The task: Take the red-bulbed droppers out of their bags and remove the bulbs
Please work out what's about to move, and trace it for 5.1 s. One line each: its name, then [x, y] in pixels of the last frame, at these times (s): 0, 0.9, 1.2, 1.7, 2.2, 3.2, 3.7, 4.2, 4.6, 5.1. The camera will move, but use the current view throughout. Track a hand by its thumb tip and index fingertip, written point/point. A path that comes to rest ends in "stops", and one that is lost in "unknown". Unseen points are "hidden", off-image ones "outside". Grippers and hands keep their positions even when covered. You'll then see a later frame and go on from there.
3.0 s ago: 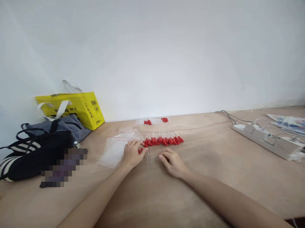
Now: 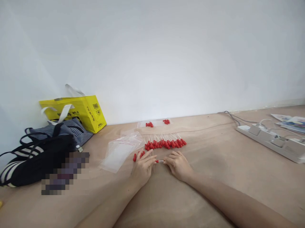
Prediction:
red dropper bulb: [156, 161] [135, 154] [134, 156] hidden hidden hidden hidden hidden hidden hidden
clear glass dropper tube: [162, 161] [154, 158] [154, 161] stops
red dropper bulb: hidden hidden hidden hidden hidden [158, 161] [158, 163] [159, 164] [151, 161] [143, 160]
clear glass dropper tube: hidden hidden hidden hidden hidden hidden [163, 164] [163, 165] [167, 160] [160, 154]
left hand: [154, 161]/[158, 163] [139, 155]/[135, 154] [141, 153]/[138, 154] [150, 141]/[145, 146] [144, 144]/[143, 149] [157, 161]/[161, 158] [155, 163]/[160, 164] [155, 164]/[160, 165] [149, 162]/[155, 163] [143, 161]/[147, 159]
right hand: [165, 161]/[164, 164] [158, 160]/[154, 160] [155, 163]/[152, 162] [172, 160]/[170, 164] [172, 159]/[168, 158] [163, 160]/[160, 160] [165, 162]/[163, 166] [166, 163]/[164, 167] [172, 160]/[169, 163] [168, 158]/[159, 154]

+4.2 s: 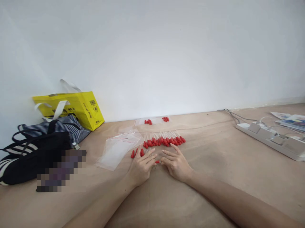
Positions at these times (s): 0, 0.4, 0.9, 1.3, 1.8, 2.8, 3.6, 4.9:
red dropper bulb: [157, 162] [149, 159] [141, 158] [140, 158] [142, 161] stops
clear glass dropper tube: [162, 163] [165, 158] [158, 152] [154, 156] [153, 159] stops
red dropper bulb: hidden hidden hidden hidden [143, 150] [146, 151] [156, 158] [158, 161]
clear glass dropper tube: hidden hidden hidden hidden hidden [155, 144] hidden [162, 162]
left hand: [153, 161]/[158, 163] [147, 160]/[153, 161] [140, 159]/[145, 157] [141, 161]/[136, 163] [141, 153]/[140, 155] [143, 154]/[143, 156] [157, 161]/[160, 156] [151, 161]/[160, 162]
right hand: [164, 161]/[162, 165] [170, 158]/[167, 161] [166, 156]/[158, 151] [157, 155]/[155, 158] [162, 159]/[159, 161] [171, 155]/[166, 149] [164, 158]/[159, 157] [167, 160]/[163, 163]

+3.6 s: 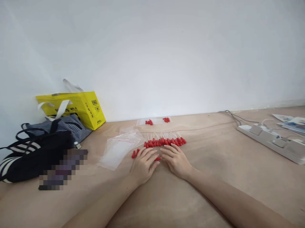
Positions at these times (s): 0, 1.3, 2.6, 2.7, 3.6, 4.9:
red dropper bulb: [157, 159] [159, 162] [136, 159] stops
clear glass dropper tube: hidden [163, 163] [156, 157] [156, 159] stops
red dropper bulb: hidden hidden hidden hidden [145, 143] [160, 158]
left hand: [157, 161]/[160, 157] [152, 161]/[161, 163] [138, 153]/[132, 157] [136, 152]/[131, 156] [146, 142]/[144, 146] [158, 158]/[162, 156]
right hand: [165, 159]/[160, 157] [168, 161]/[163, 163] [157, 155]/[154, 156] [159, 156]/[156, 158] [172, 161]/[170, 164] [165, 158]/[162, 157]

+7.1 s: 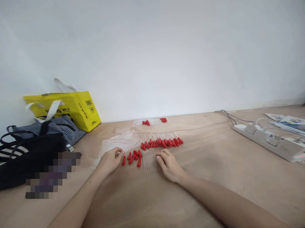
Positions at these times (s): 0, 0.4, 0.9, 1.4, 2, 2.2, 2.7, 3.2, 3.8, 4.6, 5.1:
red dropper bulb: hidden hidden [158, 143] [154, 158] [155, 160] [157, 160] [158, 162] [142, 153] [126, 162] hidden hidden
clear glass dropper tube: hidden hidden hidden [161, 157] [161, 160] [161, 160] [162, 162] [164, 150] [156, 156] [157, 161] hidden
left hand: [124, 152]/[123, 155] [160, 148]/[161, 143] [160, 144]/[162, 141] [152, 161]/[156, 157] [155, 160]/[159, 156] [155, 160]/[159, 158] [155, 162]/[159, 163] [142, 154]/[144, 152] [131, 152]/[126, 154] unknown
right hand: [158, 157]/[155, 159] [173, 156]/[171, 161] [175, 154]/[172, 156] [164, 159]/[158, 154] [164, 158]/[157, 156] [163, 160]/[158, 158] [165, 161]/[162, 163] [173, 157]/[165, 151] [159, 160]/[155, 160] [173, 160]/[169, 160] [170, 158]/[167, 146]

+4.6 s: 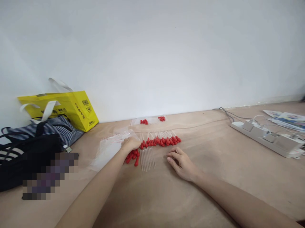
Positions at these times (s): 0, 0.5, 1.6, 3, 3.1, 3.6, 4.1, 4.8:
red dropper bulb: hidden [144, 155] [154, 161] [131, 149] [130, 149] [128, 159] hidden hidden
clear glass dropper tube: hidden [154, 153] [158, 162] [157, 153] [156, 155] [156, 159] stops
red dropper bulb: hidden hidden hidden hidden hidden [142, 146] [142, 145] [135, 150]
clear glass dropper tube: hidden hidden hidden hidden hidden hidden [141, 137] [147, 145]
right hand: [170, 159]/[166, 159] [167, 157]/[164, 145] [161, 159]/[157, 161] [163, 156]/[157, 156] [161, 156]/[156, 158] [159, 155]/[158, 160] [166, 156]/[167, 163] [167, 160]/[162, 158]

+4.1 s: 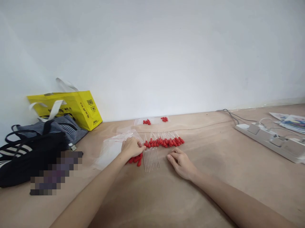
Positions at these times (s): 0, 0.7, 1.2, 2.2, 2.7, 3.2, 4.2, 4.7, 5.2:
red dropper bulb: [145, 145] [138, 150] [156, 161] [157, 163] [140, 148] [137, 148] hidden hidden hidden
clear glass dropper tube: [144, 137] [151, 145] [163, 161] [161, 163] [163, 152] [159, 156] [161, 161] hidden hidden
red-bulbed glass dropper: hidden hidden hidden hidden [147, 145] [147, 145] [148, 150] [157, 159] [158, 159]
left hand: [144, 147]/[141, 149] [133, 152]/[135, 151] [151, 163]/[153, 163] [151, 162]/[159, 164] [140, 149]/[143, 150] [140, 143]/[137, 147] [147, 151]/[145, 152] [157, 160]/[157, 158] [155, 160]/[160, 160]
right hand: [169, 156]/[170, 164] [170, 161]/[165, 159] [165, 160]/[160, 158] [167, 162]/[163, 164] [170, 157]/[167, 156] [163, 159]/[159, 158] [169, 157]/[164, 148] [165, 158]/[158, 156] [167, 158]/[159, 159]

